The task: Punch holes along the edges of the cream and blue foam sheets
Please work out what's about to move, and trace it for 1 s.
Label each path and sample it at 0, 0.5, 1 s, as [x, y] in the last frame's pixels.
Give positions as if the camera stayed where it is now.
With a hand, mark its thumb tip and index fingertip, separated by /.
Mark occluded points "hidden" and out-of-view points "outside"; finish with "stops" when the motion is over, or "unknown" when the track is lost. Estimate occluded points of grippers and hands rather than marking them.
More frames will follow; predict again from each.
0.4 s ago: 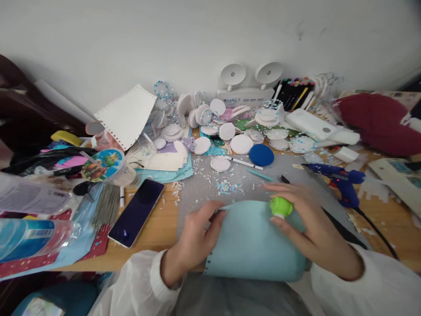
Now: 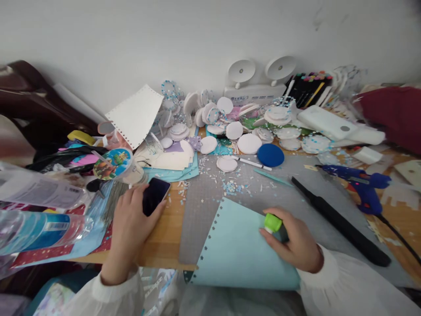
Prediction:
green craft hole punch: [276, 227] [268, 224] [266, 225]
black smartphone: [150, 203] [153, 197] [157, 190]
left hand: [166, 202]/[153, 187] [166, 198]/[143, 183] [169, 189]/[147, 177]

